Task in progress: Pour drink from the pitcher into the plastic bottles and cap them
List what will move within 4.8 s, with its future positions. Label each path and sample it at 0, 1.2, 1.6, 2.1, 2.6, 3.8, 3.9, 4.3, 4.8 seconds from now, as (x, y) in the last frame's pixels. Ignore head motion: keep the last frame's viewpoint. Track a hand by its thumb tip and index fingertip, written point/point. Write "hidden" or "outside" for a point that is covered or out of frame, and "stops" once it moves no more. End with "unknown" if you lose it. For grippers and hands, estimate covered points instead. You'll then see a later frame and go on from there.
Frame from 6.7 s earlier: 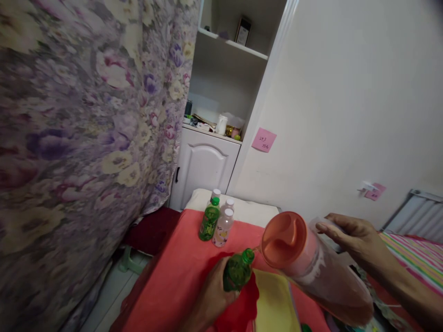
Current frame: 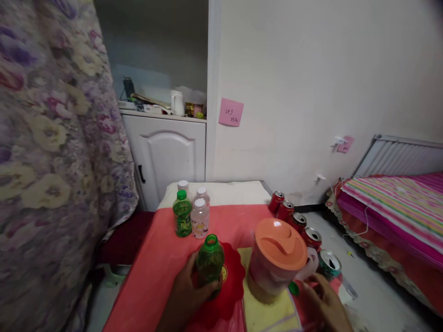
green plastic bottle: (210, 264) (214, 283) (209, 289) (210, 291) (210, 289) (208, 285) (207, 286) (208, 284) (208, 281)
green bottle cap: (293, 289) (254, 326) (238, 285) (229, 267) (219, 266) (212, 262) (210, 263) (212, 259) (213, 255)
left hand: (215, 279)/(209, 253) (221, 298)/(215, 261) (213, 310)/(213, 266) (207, 320)/(213, 267) (208, 323)/(215, 263) (208, 315)/(213, 259) (208, 315)/(214, 261) (209, 311)/(214, 260) (212, 307)/(215, 260)
right hand: (303, 283)/(304, 277) outside/(243, 304) (237, 301)/(233, 274) (231, 277)/(218, 269) (221, 281)/(212, 264) (201, 282)/(214, 252) (209, 275)/(201, 244) (208, 276)/(211, 247) (214, 268)/(209, 248)

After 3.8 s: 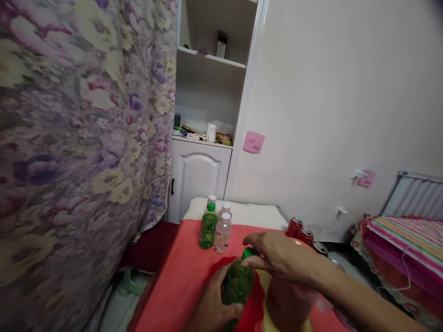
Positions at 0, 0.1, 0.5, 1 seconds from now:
right hand: (243, 264)/(247, 251) (248, 262)/(239, 240) (247, 263)/(246, 245) (249, 260)/(244, 246)

